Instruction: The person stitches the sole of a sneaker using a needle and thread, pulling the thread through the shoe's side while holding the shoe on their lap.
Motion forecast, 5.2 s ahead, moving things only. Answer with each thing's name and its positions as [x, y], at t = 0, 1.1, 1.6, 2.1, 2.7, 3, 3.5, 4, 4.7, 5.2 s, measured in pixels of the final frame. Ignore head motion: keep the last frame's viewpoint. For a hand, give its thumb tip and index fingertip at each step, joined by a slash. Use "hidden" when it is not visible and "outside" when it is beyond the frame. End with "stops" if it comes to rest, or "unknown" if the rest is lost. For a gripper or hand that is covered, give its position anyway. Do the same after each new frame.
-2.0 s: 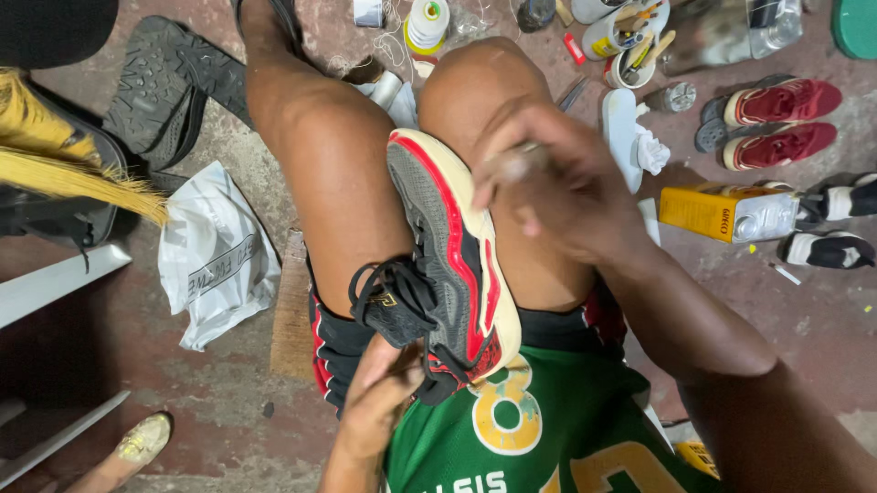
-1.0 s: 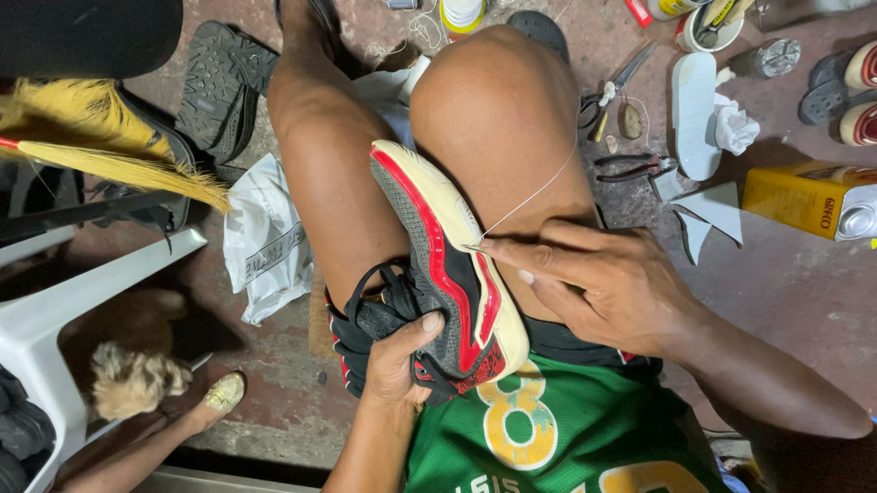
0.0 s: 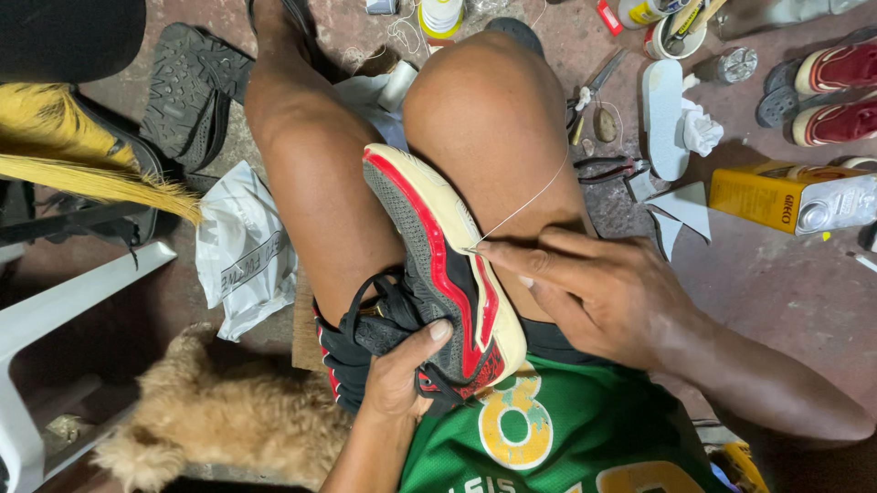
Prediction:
grey and red sneaker: [438, 277] [424, 264] [424, 265] [425, 269] [430, 269] [410, 286] [452, 274] [464, 266] [472, 253] [453, 264]
wooden-handled stitching awl: [528, 260] [493, 248] [474, 246] [461, 245] [473, 249] [480, 251] [565, 240] [588, 237] [589, 222] [575, 226]
white stitching thread: [529, 201] [529, 201] [529, 201] [529, 201] [421, 324] [372, 380] [380, 371] [372, 366] [353, 366] [354, 318]
left hand: [443, 330]/[448, 285] [450, 313]/[456, 296] [450, 313]/[456, 302] [445, 317]/[453, 299] [441, 329]/[453, 303] [345, 387]/[379, 363] [368, 414]/[367, 409] [357, 399]/[343, 374] [315, 398]/[278, 383] [422, 350]/[410, 352]
right hand: [535, 283]/[487, 243] [543, 282]/[482, 240] [508, 281]/[468, 236] [526, 282]/[476, 249] [475, 269]/[455, 252] [493, 268]/[481, 243] [556, 262]/[532, 234] [564, 256]/[546, 229] [564, 231]/[552, 211] [546, 236]/[537, 218]

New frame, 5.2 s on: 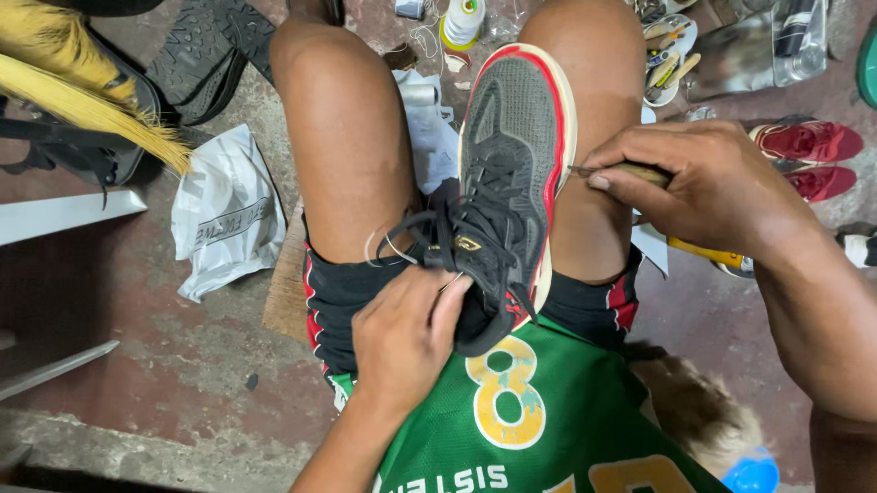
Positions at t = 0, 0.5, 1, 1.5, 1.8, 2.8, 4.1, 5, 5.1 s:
grey and red sneaker: [507, 199] [486, 208] [459, 230] [459, 234] [458, 235] [458, 235] [462, 222] [513, 159] [497, 139]
wooden-handled stitching awl: [628, 173] [568, 175] [552, 171] [548, 169] [549, 169] [544, 176] hidden hidden hidden
white stitching thread: [391, 249] hidden hidden hidden hidden hidden hidden [567, 159] [583, 152]
left hand: [461, 283]/[449, 283] [439, 287]/[439, 314] [447, 262]/[456, 246] [438, 278]/[441, 257] [437, 273]/[445, 255] [439, 264]/[442, 246] [451, 263]/[449, 237] [526, 223]/[514, 193] [560, 206]/[557, 182]
right hand: [598, 181]/[592, 165] [576, 193]/[570, 175] [585, 188]/[568, 175] [578, 181]/[575, 174] [579, 171]/[571, 169] [574, 184]/[556, 179] [540, 196]/[614, 167] [579, 202]/[587, 172] [577, 203]/[582, 172]

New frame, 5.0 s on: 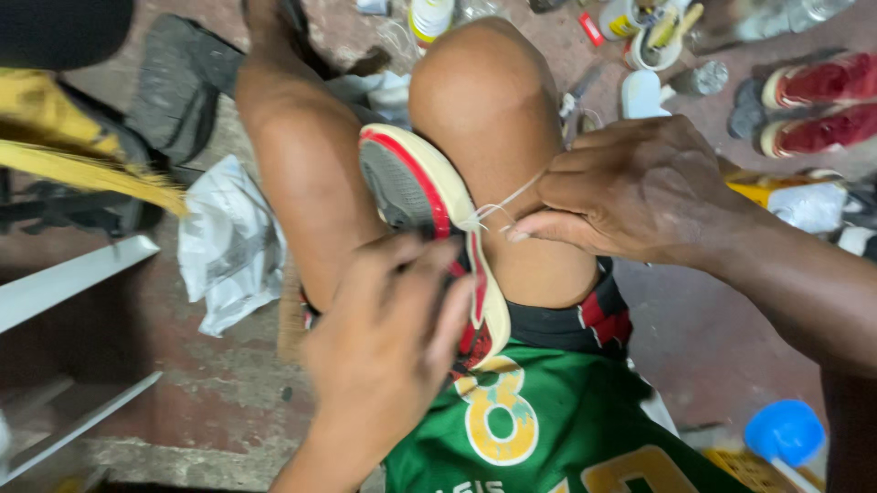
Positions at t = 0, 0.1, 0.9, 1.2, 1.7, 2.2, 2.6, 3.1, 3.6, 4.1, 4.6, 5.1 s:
grey and red sneaker: [436, 226] [422, 204] [444, 288] [441, 274] [440, 266] [447, 249] [445, 245] [437, 253] [434, 252] [439, 251] [436, 244] [433, 236]
wooden-handled stitching awl: hidden hidden [569, 232] [546, 243] [554, 223] [560, 208] [525, 234] [517, 232] [525, 209] [528, 206] [515, 207] [509, 201]
white stitching thread: [500, 210] [510, 206] [488, 244] [482, 262] [539, 203] [518, 170] [521, 165] [508, 222] [500, 209] [503, 208] [373, 357] [364, 348]
left hand: [461, 285]/[438, 264] [496, 261]/[488, 239] [445, 255]/[451, 202] [508, 271]/[479, 174] [509, 282]/[459, 161] [504, 259]/[444, 138] [420, 296]/[404, 255] [414, 348]/[410, 330] [407, 338]/[398, 334] [406, 325]/[409, 333] [350, 391]/[346, 427] [406, 354]/[403, 333]
right hand: [525, 245]/[533, 210] [524, 245]/[529, 210] [532, 255]/[539, 242] [507, 268]/[510, 250] [726, 30]/[737, 18] [599, 223]/[592, 194] [518, 244]/[493, 201] [460, 262]/[464, 182] [468, 250]/[479, 174] [468, 244]/[480, 171] [461, 249]/[478, 174] [464, 239]/[481, 164]

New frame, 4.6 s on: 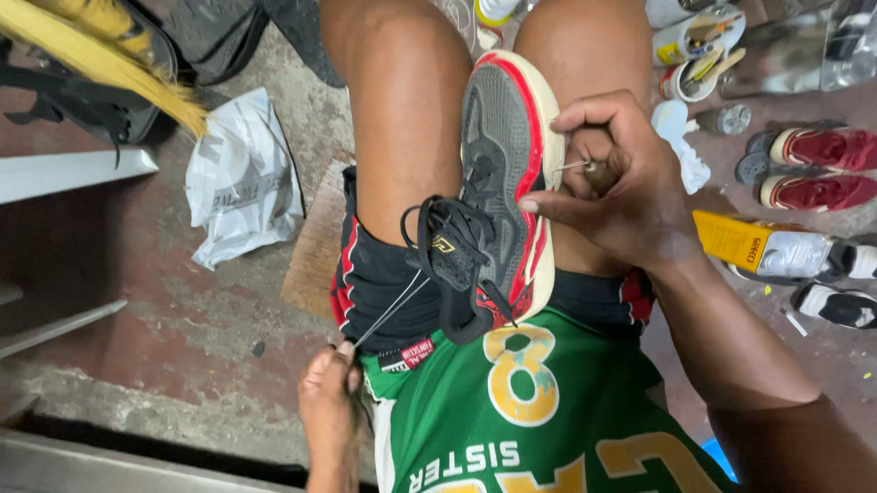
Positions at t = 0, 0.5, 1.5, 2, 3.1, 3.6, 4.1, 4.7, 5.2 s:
grey and red sneaker: [503, 194] [502, 185] [504, 199] [500, 199] [490, 201] [481, 224] [464, 233] stops
wooden-handled stitching awl: [595, 170] [590, 163] [569, 173] [580, 181] [541, 150] [601, 148] [685, 156] [628, 182] [617, 180]
white stitching thread: [392, 308] [395, 291] [531, 184] [613, 135] [610, 101] [601, 123] [594, 140] stops
left hand: [346, 347]/[336, 383] [434, 309]/[433, 287] [467, 276]/[465, 267] [442, 261]/[447, 276] [464, 282]/[463, 273] [449, 285]/[463, 271] [447, 256]/[455, 246] [444, 260]/[454, 252] [450, 262]/[460, 254]
right hand: [525, 205]/[563, 130] [530, 196]/[572, 120] [533, 227]/[566, 116] [553, 203]/[574, 171] [489, 123]/[516, 136] [583, 90]/[568, 100] [672, 178]/[674, 134] [605, 195]/[592, 147] [606, 197]/[587, 147]

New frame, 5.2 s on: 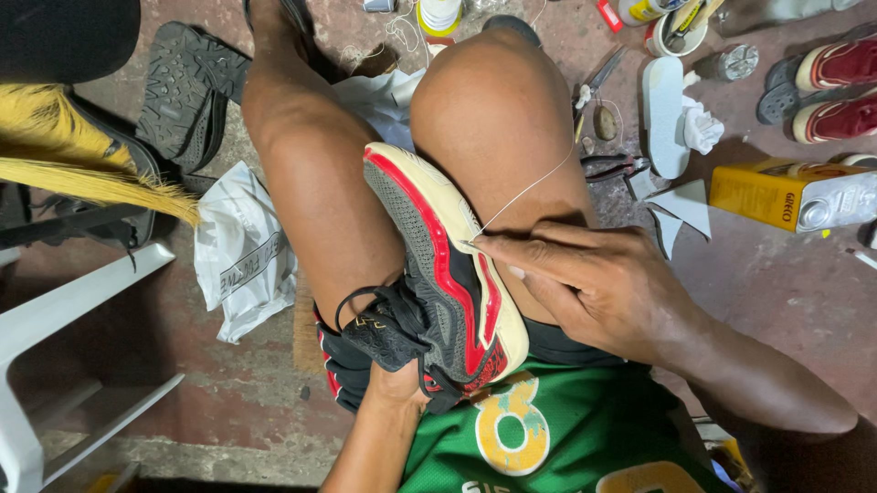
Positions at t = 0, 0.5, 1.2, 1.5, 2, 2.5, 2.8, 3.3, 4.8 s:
grey and red sneaker: [441, 274] [450, 272] [458, 264] [456, 265] [438, 268] [487, 239] [492, 237] [452, 250] [436, 260]
wooden-handled stitching awl: [528, 257] [493, 244] [445, 223] [449, 235] [457, 259] [539, 238] [546, 243] [474, 266] hidden
white stitching thread: [529, 189] [529, 189] [529, 189] [529, 189] [340, 388] [358, 366] [339, 414] hidden hidden
left hand: [435, 304]/[444, 293] [439, 304]/[450, 291] [442, 313]/[456, 303] [444, 307]/[457, 298] [358, 401]/[382, 398] [375, 375]/[330, 335] [346, 425]/[337, 424] [420, 351]/[430, 372] [423, 304]/[421, 293]
right hand: [523, 272]/[486, 233] [523, 290]/[477, 243] [489, 279]/[480, 248] [452, 272]/[433, 253] [473, 281]/[457, 252] [519, 253]/[524, 229] [521, 257]/[530, 230] [483, 291]/[488, 267] [512, 279]/[508, 256]

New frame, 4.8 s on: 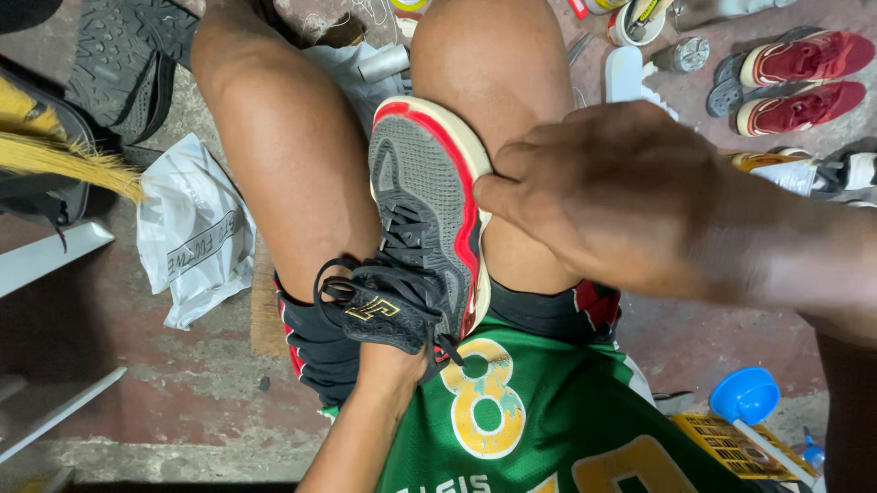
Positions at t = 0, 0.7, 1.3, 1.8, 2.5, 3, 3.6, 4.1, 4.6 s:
grey and red sneaker: [422, 230] [418, 237] [415, 244] [420, 246] [420, 246] [419, 241] [429, 242] [426, 257] [433, 245]
wooden-handled stitching awl: hidden hidden hidden hidden [601, 152] [517, 160] [525, 150] [519, 154] [570, 236]
white stitching thread: hidden hidden [502, 184] [515, 169] [522, 177] [509, 190] [493, 205] [327, 376] [536, 158]
left hand: [412, 273]/[410, 262] [417, 276]/[414, 264] [400, 308]/[397, 297] [323, 318]/[288, 299] [393, 376]/[392, 363] [357, 345]/[350, 384] [398, 351]/[389, 346] [275, 377]/[290, 388] [418, 339]/[419, 300]
right hand: [526, 225]/[521, 201] [490, 223]/[521, 197] [539, 199]/[552, 162] [524, 223]/[564, 194] [576, 149]/[576, 145] [458, 175]/[453, 105] [513, 164]/[498, 151] [529, 165]/[494, 158] [544, 235]/[516, 196]

